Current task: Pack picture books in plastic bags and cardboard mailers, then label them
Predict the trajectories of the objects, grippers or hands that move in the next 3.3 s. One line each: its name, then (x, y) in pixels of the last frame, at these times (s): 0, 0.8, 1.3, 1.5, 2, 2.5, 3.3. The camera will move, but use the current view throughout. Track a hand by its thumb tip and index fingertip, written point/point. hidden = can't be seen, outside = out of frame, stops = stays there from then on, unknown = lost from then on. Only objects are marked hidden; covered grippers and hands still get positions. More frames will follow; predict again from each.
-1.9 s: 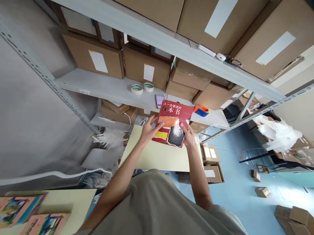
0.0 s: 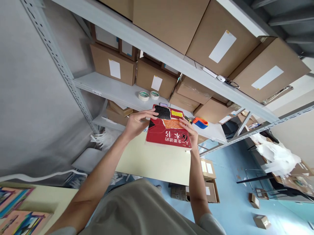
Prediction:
red paperback book: (169, 127) (167, 130) (163, 135) (161, 134) (167, 142) (152, 157) (141, 142)
left hand: (156, 119)/(154, 119) (158, 122)/(153, 129) (156, 130)/(154, 126) (159, 134)/(154, 124) (161, 139)/(154, 135) (147, 154)/(143, 155) unknown
right hand: (177, 133)/(178, 125) (177, 134)/(178, 139) (177, 138)/(176, 135) (170, 139)/(170, 135) (177, 141)/(174, 141) (159, 158)/(159, 157) (146, 146)/(148, 148)

